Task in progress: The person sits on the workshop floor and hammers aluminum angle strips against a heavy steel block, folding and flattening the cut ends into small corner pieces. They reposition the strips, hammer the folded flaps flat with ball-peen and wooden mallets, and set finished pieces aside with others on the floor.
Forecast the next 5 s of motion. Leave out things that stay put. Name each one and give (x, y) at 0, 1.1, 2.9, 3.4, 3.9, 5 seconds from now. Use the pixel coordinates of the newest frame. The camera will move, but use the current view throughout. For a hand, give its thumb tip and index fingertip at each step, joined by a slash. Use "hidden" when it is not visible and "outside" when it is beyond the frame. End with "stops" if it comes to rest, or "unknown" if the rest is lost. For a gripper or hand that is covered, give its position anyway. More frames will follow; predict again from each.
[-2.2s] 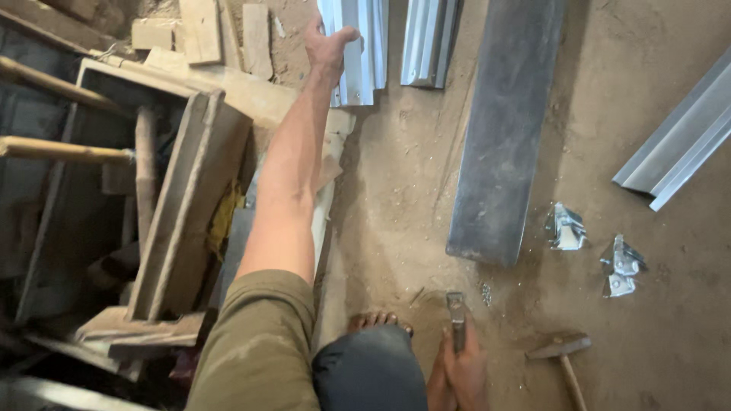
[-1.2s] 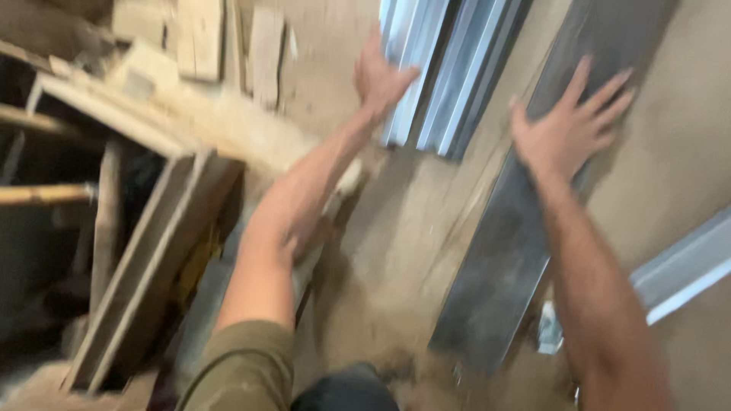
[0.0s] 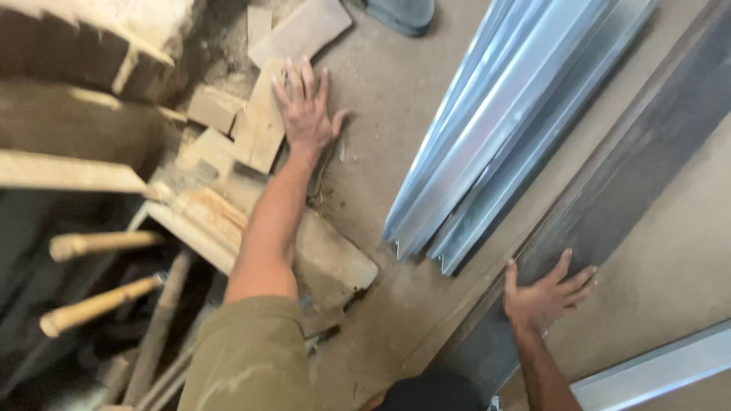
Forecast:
small wooden plank: (320, 162) (320, 162) (320, 162) (325, 147) (264, 118) (239, 100)
left hand: (349, 111)/(325, 64) (351, 124)/(324, 80) (316, 126)/(302, 87) (351, 155)/(314, 122) (338, 117)/(290, 69) (401, 159)/(390, 123)
right hand: (509, 264)/(570, 254) outside (536, 212)/(610, 202) stops

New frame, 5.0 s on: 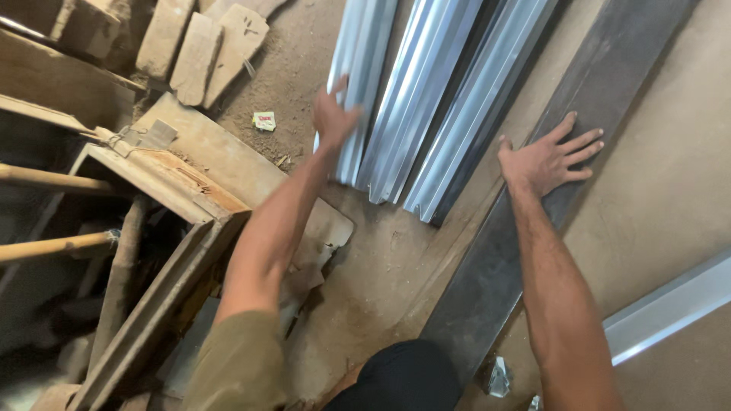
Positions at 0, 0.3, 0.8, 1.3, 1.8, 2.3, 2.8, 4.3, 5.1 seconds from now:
folded aluminum strip: (358, 86) (346, 80) (360, 134) stops
folded aluminum strip: (669, 306) (669, 306) (669, 306) (669, 306) (640, 293) (607, 311) (617, 309) (448, 260) (432, 281)
small folded metal corner piece: (498, 378) (498, 378) (498, 378) (498, 378) (498, 378) (498, 378) (498, 378) (492, 381) outside
left hand: (362, 102)/(346, 66) (354, 83)/(337, 37) (477, 371)/(496, 342) (479, 368)/(504, 337) (472, 365)/(499, 341) (470, 366)/(496, 344) (471, 364)/(495, 341) (401, 398)/(439, 401) (400, 406)/(437, 410)
right hand: (504, 142)/(579, 115) (505, 143)/(580, 115) (501, 131)/(580, 108) (499, 291)/(509, 260) (524, 370)/(574, 336) (524, 386)/(545, 360) (534, 382)/(560, 366) (473, 388)/(486, 391) outside

